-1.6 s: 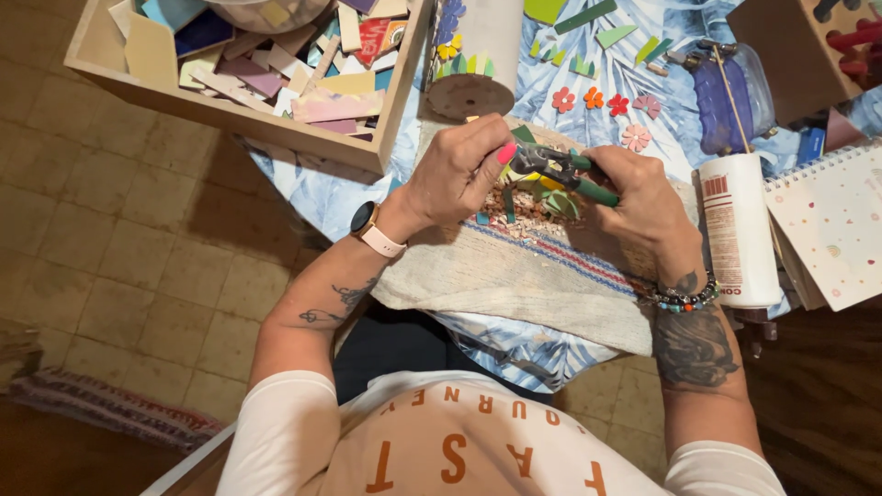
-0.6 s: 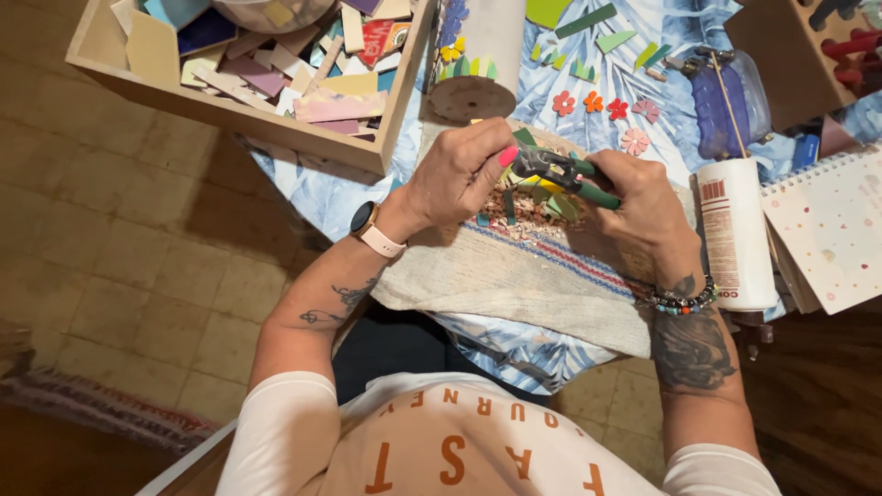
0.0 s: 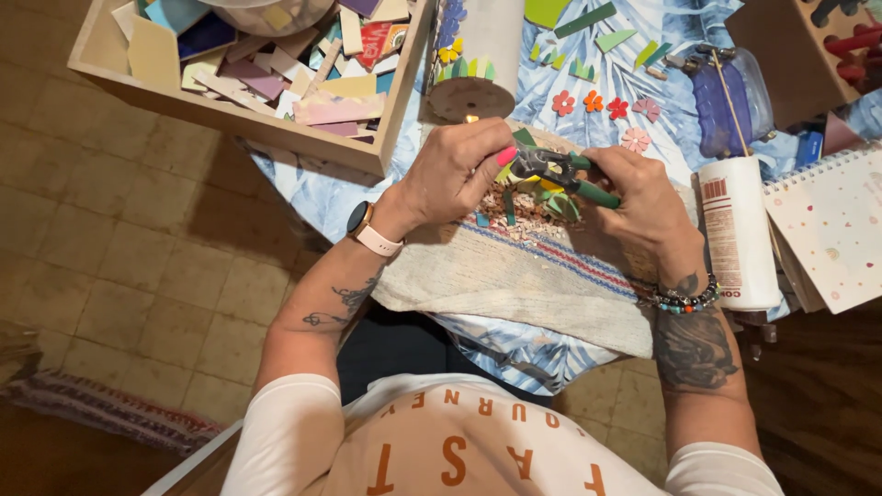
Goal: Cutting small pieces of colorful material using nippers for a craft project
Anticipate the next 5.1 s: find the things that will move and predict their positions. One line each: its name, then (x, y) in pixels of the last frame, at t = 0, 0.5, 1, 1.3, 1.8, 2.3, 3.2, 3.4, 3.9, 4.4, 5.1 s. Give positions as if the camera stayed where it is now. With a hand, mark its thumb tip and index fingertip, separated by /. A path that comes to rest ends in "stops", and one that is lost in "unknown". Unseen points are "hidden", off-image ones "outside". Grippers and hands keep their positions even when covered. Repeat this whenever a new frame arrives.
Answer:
green-handled tile nippers: (564, 171) (565, 173) (565, 177) (568, 171) (630, 150) (620, 158) (604, 153) (580, 153) (559, 164) stops
left hand: (509, 153)/(516, 156) (504, 161)/(520, 156) (501, 162)/(525, 154) (505, 161)/(521, 162) (550, 180)/(537, 200) (550, 183)/(533, 206) (525, 147)/(513, 174) (504, 133)/(495, 165) (501, 136)/(489, 162) (503, 138)/(503, 155) (500, 143)/(510, 152)
right hand: (574, 189)/(577, 163) (574, 193)/(581, 163) (571, 194)/(580, 172) (575, 200)/(585, 179) (560, 190)/(576, 177) (553, 197)/(570, 169) (588, 190)/(581, 174) (585, 183)/(578, 164) (577, 191)/(572, 161) (573, 194)/(570, 162) (574, 199)/(574, 171)

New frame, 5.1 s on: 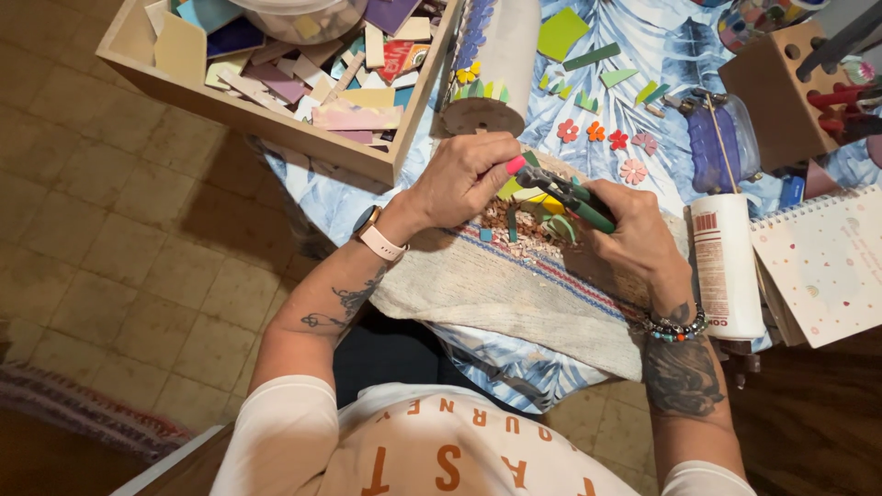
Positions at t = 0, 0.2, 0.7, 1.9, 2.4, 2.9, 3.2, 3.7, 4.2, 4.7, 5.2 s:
green-handled tile nippers: (565, 193) (565, 192) (567, 193) (566, 194) (567, 193) (567, 194) (567, 194) (569, 191) (594, 168) (595, 171) (591, 263)
left hand: (516, 161)/(524, 171) (516, 158)/(523, 173) (519, 160)/(524, 172) (520, 158)/(515, 177) (517, 160)/(520, 177) (518, 159)/(520, 177) (518, 161)/(523, 175) (518, 155)/(515, 178) (534, 165)/(532, 189) (536, 175)/(527, 186) (531, 166)/(520, 187)
right hand: (578, 222)/(579, 195) (580, 223)/(579, 196) (581, 218)/(577, 192) (580, 222)/(578, 194) (584, 220)/(582, 200) (580, 214)/(576, 188) (574, 219)/(578, 187) (582, 214)/(579, 192) (587, 194)/(588, 182) (586, 196)/(591, 180) (602, 296)/(624, 240)

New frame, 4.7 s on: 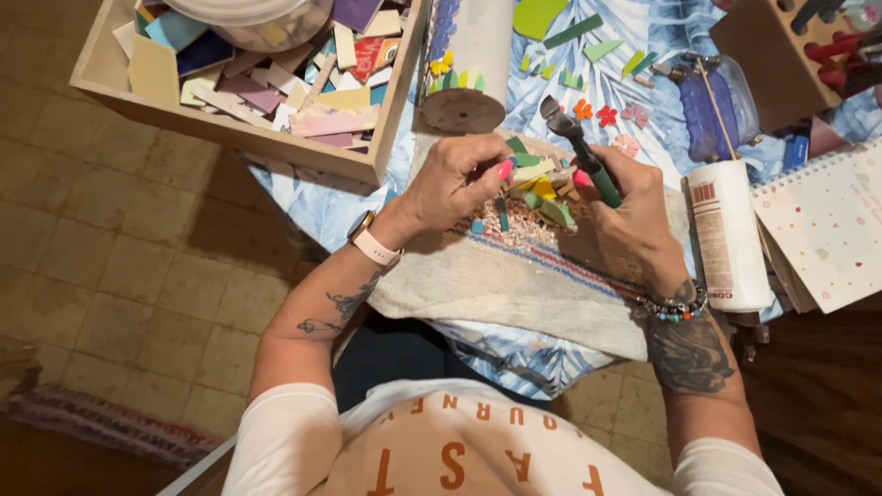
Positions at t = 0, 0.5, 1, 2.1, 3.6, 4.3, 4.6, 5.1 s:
green-handled tile nippers: (580, 152) (584, 246) (566, 261) stops
left hand: (513, 165)/(507, 176) (505, 158)/(498, 179) (524, 199)/(520, 202) (524, 183)/(559, 166) (528, 188)/(550, 184) (521, 160)/(544, 153) (513, 163)/(534, 146) (444, 235)/(459, 214)
right hand: (573, 178)/(576, 162) (597, 279)/(614, 220) (565, 299)/(603, 234) (605, 120)/(593, 101) (619, 84)/(619, 78) (644, 165)/(633, 149) (572, 302)/(595, 287) (561, 300)/(586, 304)

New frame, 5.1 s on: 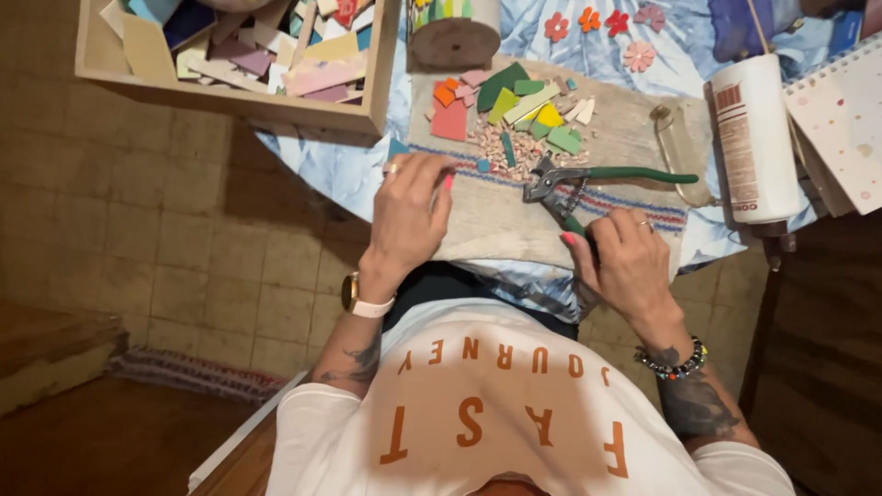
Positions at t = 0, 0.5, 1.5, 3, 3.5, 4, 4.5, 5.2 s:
green-handled tile nippers: (579, 194) (725, 192) (628, 204) (617, 209) (567, 202) (560, 202) (562, 201) (567, 198)
small blue tile piece: (484, 165) (483, 172) (487, 166) hidden (498, 170) stops
left hand: (445, 185)/(458, 162) (478, 181)/(475, 163) (485, 171)/(496, 155) (491, 164)/(500, 142) (491, 169)/(494, 156) (495, 176)/(497, 161) (493, 173)/(498, 160) (491, 168)/(493, 157)
right hand: (571, 236)/(597, 238) (761, 269)/(749, 268) (634, 234)/(663, 231) (606, 247)/(605, 200) (593, 233)/(591, 196) (586, 236)/(585, 194) (588, 229)/(583, 193) (586, 227)/(585, 186)

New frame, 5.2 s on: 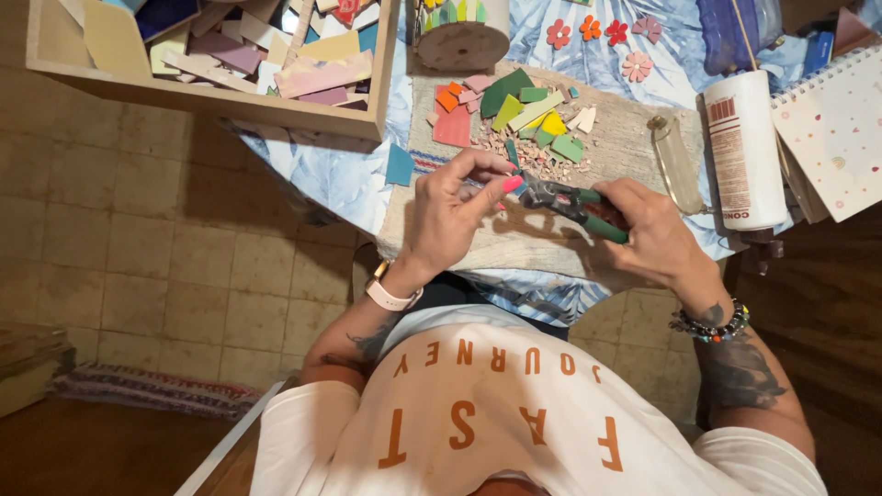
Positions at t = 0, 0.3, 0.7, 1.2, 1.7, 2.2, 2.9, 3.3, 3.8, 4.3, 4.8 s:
green-handled tile nippers: (571, 205) (567, 194) (564, 183) (561, 178) (544, 161) (550, 156) (556, 132) stops
small blue tile piece: (521, 186) (521, 180) (518, 162) (516, 160) (496, 148) (500, 135) (506, 116) hidden hidden hidden hidden
left hand: (511, 179)/(511, 167) (514, 168)/(518, 162) (512, 149)/(515, 141) (516, 152)/(516, 154) (481, 146)/(500, 130) (488, 138)/(514, 119) (503, 111)/(508, 112) (507, 122)/(511, 126) (510, 128)/(513, 139) (515, 122)/(509, 136) (514, 117)/(510, 135)
right hand: (590, 234)/(589, 193) (595, 224)/(593, 184) (589, 210)/(584, 178) (580, 204)/(579, 168) (565, 186)/(563, 147) (569, 185)/(571, 146) (574, 168)/(576, 124) (578, 174)/(579, 135) (574, 166)/(581, 141) (575, 167)/(577, 127) (575, 161)/(578, 127)

